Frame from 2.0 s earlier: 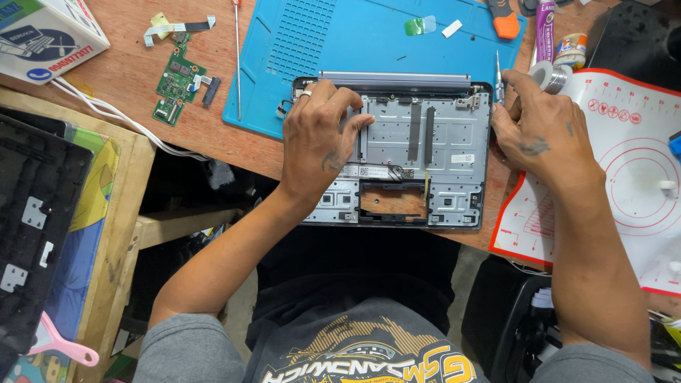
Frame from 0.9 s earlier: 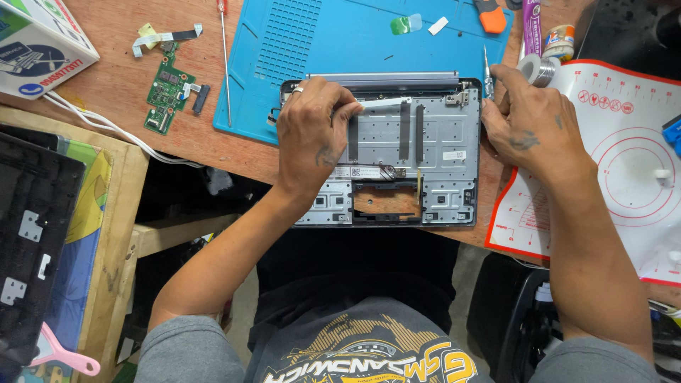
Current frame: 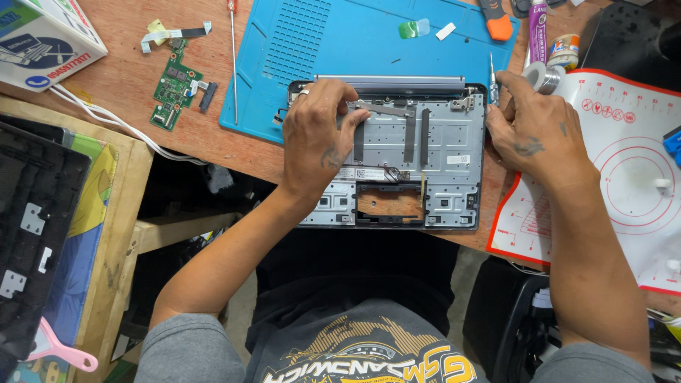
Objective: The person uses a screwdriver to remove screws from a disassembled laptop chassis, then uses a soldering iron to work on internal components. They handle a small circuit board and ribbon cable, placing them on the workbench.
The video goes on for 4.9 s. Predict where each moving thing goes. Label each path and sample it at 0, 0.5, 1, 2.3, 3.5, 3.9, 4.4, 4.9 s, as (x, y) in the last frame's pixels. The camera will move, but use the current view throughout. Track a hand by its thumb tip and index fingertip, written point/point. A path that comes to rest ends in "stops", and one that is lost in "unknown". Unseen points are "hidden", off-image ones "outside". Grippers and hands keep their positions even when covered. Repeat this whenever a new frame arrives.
thin metal bracket strip: (381, 109) (373, 128) (359, 132) hidden (377, 131) (361, 134) stops
left hand: (368, 112)/(354, 106) (352, 110)/(351, 111) (356, 108)/(355, 110) (354, 106)/(354, 106) (366, 99)/(355, 107) (365, 101)/(358, 110) stops

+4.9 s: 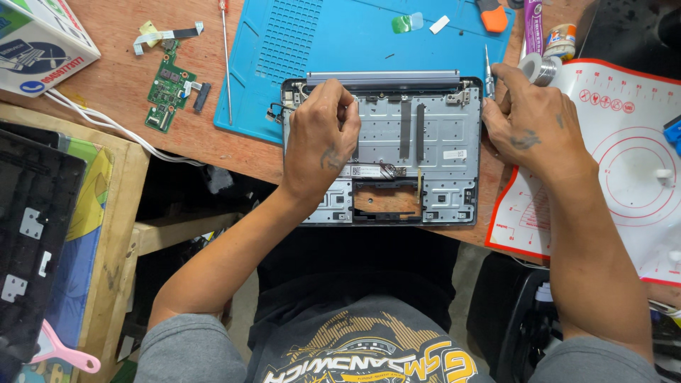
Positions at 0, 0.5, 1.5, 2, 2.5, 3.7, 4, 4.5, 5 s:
small silver screwdriver with red cap: (488, 83) (488, 83) (488, 83) (488, 83) (488, 83) (478, 73) (476, 70) (439, 100) (359, 115)
thin metal bracket strip: (355, 136) (361, 148) (352, 125) (354, 122) (351, 119) (365, 126) (365, 126) (362, 128) (360, 133)
left hand: (355, 103)/(347, 111) (357, 101)/(348, 113) (352, 105)/(347, 110) (354, 106)/(349, 109) (349, 132)/(344, 95) (351, 160)/(370, 129) (350, 165)/(364, 130) (351, 165)/(361, 133) (347, 169)/(359, 133)

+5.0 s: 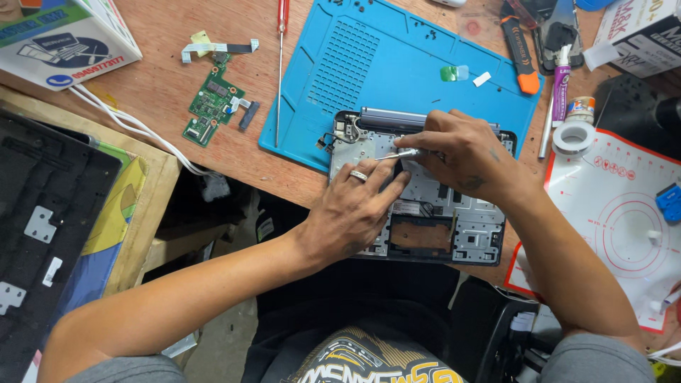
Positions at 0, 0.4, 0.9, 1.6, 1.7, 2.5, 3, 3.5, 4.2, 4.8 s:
small silver screwdriver with red cap: (409, 154) (407, 152) (416, 148) (412, 150) (412, 150) (413, 149) (415, 149) (414, 148) (418, 143) (417, 142)
left hand: (386, 204)/(403, 171) (384, 205)/(402, 172) (369, 205)/(389, 179) (368, 206)/(398, 180) stops
right hand: (411, 161)/(396, 145) (410, 159)/(398, 143) (417, 152)/(408, 136) (416, 156)/(405, 137) (415, 154)/(405, 135) (414, 154)/(405, 135) (413, 154)/(405, 136) (415, 153)/(406, 136) (424, 144)/(409, 129) (421, 143)/(406, 130)

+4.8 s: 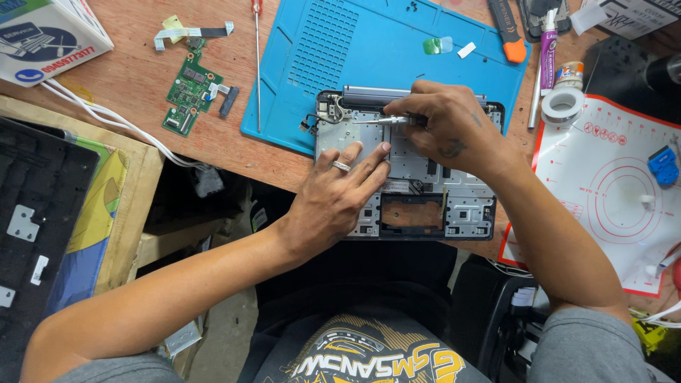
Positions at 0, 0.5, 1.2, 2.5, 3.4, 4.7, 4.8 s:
small silver screwdriver with red cap: (396, 120) (453, 40) (470, 12) (456, 118) (443, 122) (416, 108) (416, 108)
right hand: (404, 124)/(388, 110) (453, 59)/(461, 46) (455, 16)/(457, 3) (439, 122)/(439, 107) (434, 130)/(434, 115) (402, 119)/(404, 91) (406, 118)/(406, 91)

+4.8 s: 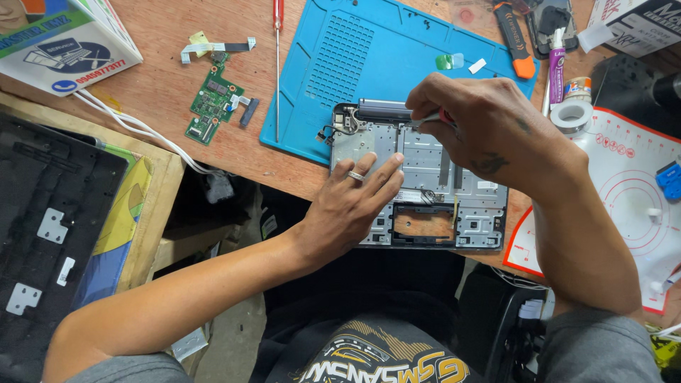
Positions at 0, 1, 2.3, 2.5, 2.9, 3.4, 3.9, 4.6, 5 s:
small silver screwdriver with red cap: (428, 119) (431, 111) (436, 108) (434, 111) (438, 108) (438, 108) (436, 108) stops
right hand: (417, 129)/(419, 103) (411, 110)/(419, 92) (413, 105)/(424, 93) (411, 115)/(426, 96) (414, 108)/(424, 97) (410, 108)/(423, 91) (412, 110)/(428, 87) (414, 118)/(429, 98) (409, 116)/(433, 105)

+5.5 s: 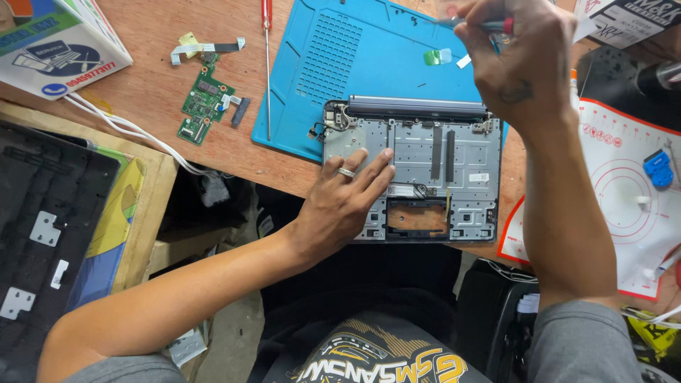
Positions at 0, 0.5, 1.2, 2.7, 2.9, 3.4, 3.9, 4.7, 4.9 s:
small silver screwdriver with red cap: (479, 23) (462, 22) (469, 80) (446, 170) (447, 171) (443, 173) stops
right hand: (463, 29)/(467, 32) (448, 24)/(455, 23) (467, 80)/(480, 76) (448, 176)/(458, 172) (448, 177)/(458, 173) (445, 179)/(456, 178) (444, 181)/(456, 180) (446, 186)/(456, 183) (446, 187)/(454, 183)

